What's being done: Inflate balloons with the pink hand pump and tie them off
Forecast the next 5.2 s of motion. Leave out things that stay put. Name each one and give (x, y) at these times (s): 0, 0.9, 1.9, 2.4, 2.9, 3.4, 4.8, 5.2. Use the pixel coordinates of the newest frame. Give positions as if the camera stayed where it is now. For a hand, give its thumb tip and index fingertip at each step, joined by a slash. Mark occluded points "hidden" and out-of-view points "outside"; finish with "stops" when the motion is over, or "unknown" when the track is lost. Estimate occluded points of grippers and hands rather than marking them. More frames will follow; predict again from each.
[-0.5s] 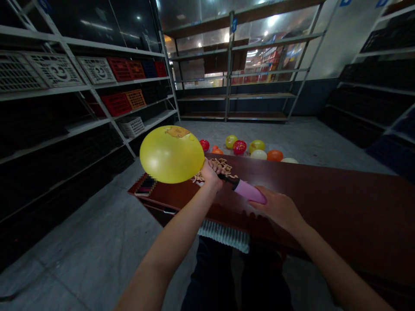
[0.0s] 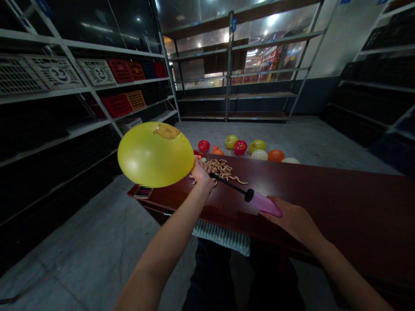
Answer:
yellow balloon with cartoon print: (156, 155) (164, 162) (155, 173) (165, 146) (210, 127) (265, 124) (262, 121) (260, 120)
pink hand pump: (261, 202) (247, 198) (239, 190) (258, 191) (260, 196) stops
left hand: (197, 156)/(200, 167) (204, 161)/(204, 172) (204, 161)/(207, 173) (200, 156)/(200, 166) (222, 158)/(220, 166) unknown
right hand: (264, 210)/(265, 201) (250, 208)/(254, 197) (231, 194)/(225, 174) (252, 190)/(252, 181) (252, 179)/(258, 179) (246, 163)/(239, 152) (259, 134)/(257, 132) (260, 133)/(254, 131)

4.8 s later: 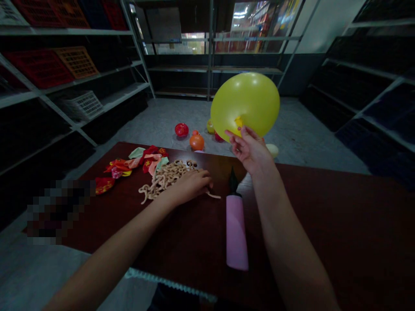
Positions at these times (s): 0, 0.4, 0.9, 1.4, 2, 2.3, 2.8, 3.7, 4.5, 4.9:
yellow balloon with cartoon print: (245, 106) (242, 105) (222, 106) (217, 111) (225, 105) (217, 105) (227, 111) (238, 94) (208, 107) (226, 116)
short beige string: (212, 195) (213, 195) (229, 131) (223, 142) (220, 138) (220, 139) (224, 132) (217, 149) (243, 149) (236, 139)
left hand: (209, 189)/(212, 186) (211, 192)/(209, 190) (226, 131)/(225, 130) (225, 140)/(227, 134) (227, 138)/(227, 132) (223, 132)/(224, 134) (225, 129)/(222, 133) (223, 123)/(225, 124) (236, 148)/(247, 146) (219, 127)/(223, 124)
right hand: (240, 128)/(238, 123) (241, 127)/(234, 121) (217, 139)/(217, 137) (224, 138)/(221, 136) (224, 137)/(225, 135) (224, 133)/(224, 133) (238, 122)/(222, 121) (218, 143)/(216, 146) (248, 122)/(250, 138) (240, 125)/(241, 144)

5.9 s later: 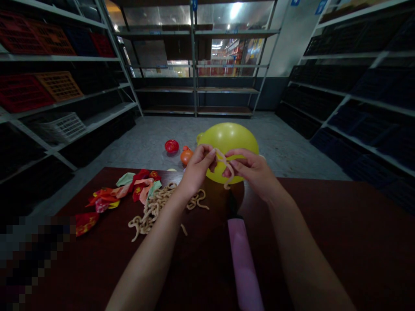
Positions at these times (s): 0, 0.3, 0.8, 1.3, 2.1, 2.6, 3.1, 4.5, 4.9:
yellow balloon with cartoon print: (228, 148) (226, 145) (232, 127) (235, 145) (225, 140) (228, 136) (233, 131) (224, 126) (226, 134)
short beige string: (229, 168) (227, 171) (232, 172) (233, 175) (228, 165) (234, 171) (236, 178) (223, 154) (220, 155)
left hand: (217, 151)/(214, 155) (220, 152)/(217, 156) (230, 159)/(227, 161) (233, 159)/(229, 160) (229, 160)/(225, 156) (233, 165)/(233, 156) (240, 169)/(227, 173) (221, 152)/(222, 156) (218, 152)/(220, 158)
right hand: (229, 163)/(225, 158) (228, 170)/(225, 168) (228, 162)/(228, 167) (223, 163)/(221, 165) (227, 152)/(226, 156) (231, 156)/(230, 158) (227, 161)/(227, 164) (229, 154)/(227, 156) (227, 158)/(223, 161)

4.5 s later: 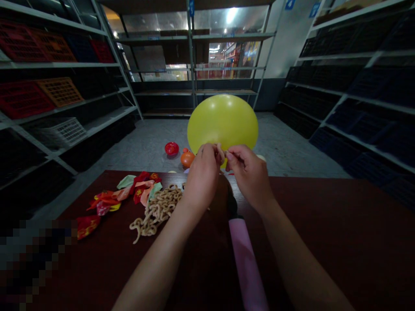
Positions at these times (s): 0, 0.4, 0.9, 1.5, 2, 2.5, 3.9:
yellow balloon with cartoon print: (222, 127) (224, 134) (229, 139) (232, 151) (222, 134) (218, 133) (238, 123)
short beige string: (222, 155) (218, 155) (221, 159) (220, 162) (229, 155) (226, 155) (212, 157)
left hand: (220, 152)/(220, 156) (217, 152)/(219, 158) (221, 157)/(220, 168) (213, 145)/(220, 164) (231, 159)/(228, 153) (225, 155)/(226, 157) (204, 138)/(207, 149)
right hand: (228, 154)/(225, 156) (226, 158)/(222, 161) (226, 163)/(221, 166) (225, 162)/(223, 163) (231, 153)/(231, 155) (228, 153)/(228, 157) (219, 162)/(216, 164)

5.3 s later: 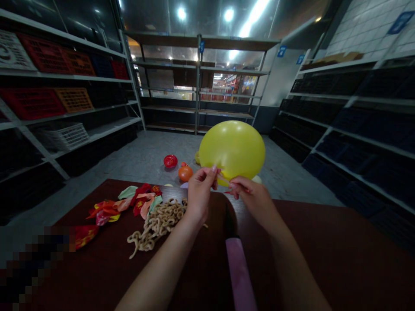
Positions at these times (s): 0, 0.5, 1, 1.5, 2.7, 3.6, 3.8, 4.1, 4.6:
yellow balloon with cartoon print: (231, 150) (232, 131) (250, 238) stops
pink hand pump: (239, 271) (239, 271) (239, 271) (239, 271) (239, 271) (239, 271) (239, 272) (232, 255) (219, 283)
red balloon with gold pattern: (84, 236) (84, 236) (84, 236) (84, 236) (178, 245) (198, 260) (177, 233) (169, 228) (159, 200)
left hand: (217, 166)/(219, 175) (236, 158)/(235, 153) (210, 192)/(207, 180) (121, 232)/(122, 217) (160, 243)/(165, 258) (192, 269)/(198, 267) (183, 259)/(181, 259) (176, 246)/(171, 247) (159, 211)/(158, 214)
right hand: (232, 183)/(229, 190) (266, 243)/(256, 228) (243, 257)/(231, 246) (196, 301)/(188, 283) outside/(170, 275) (211, 304)/(208, 293) (229, 291)/(240, 260) (237, 290)/(241, 249) outside/(228, 268)

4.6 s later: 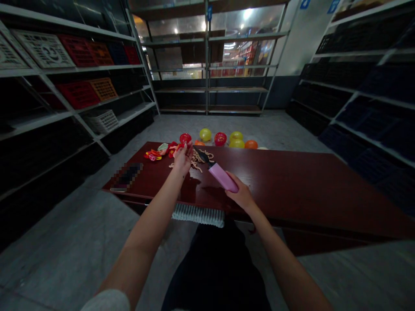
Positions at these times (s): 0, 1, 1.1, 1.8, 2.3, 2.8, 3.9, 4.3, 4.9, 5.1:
pink hand pump: (220, 175) (221, 175) (221, 176) (222, 177) (217, 178) (215, 180) (229, 168) (219, 173) (229, 174) (222, 173)
red balloon with gold pattern: (184, 146) (192, 150) (193, 151) (193, 152) (185, 155) (167, 151) (189, 140) (175, 138) (155, 134) (171, 146)
left hand: (186, 145)/(186, 144) (198, 150)/(199, 149) (200, 151)/(201, 150) (201, 147)/(207, 150) (193, 144)/(199, 151) (178, 147)/(182, 154) (206, 137)/(211, 149) unknown
right hand: (227, 190)/(226, 171) (227, 191)/(225, 172) (227, 191)/(225, 172) (228, 192)/(226, 173) (225, 193)/(222, 173) (223, 191)/(223, 179) (230, 175)/(234, 168) (228, 180)/(228, 171) (234, 184)/(235, 172) (227, 185)/(230, 173)

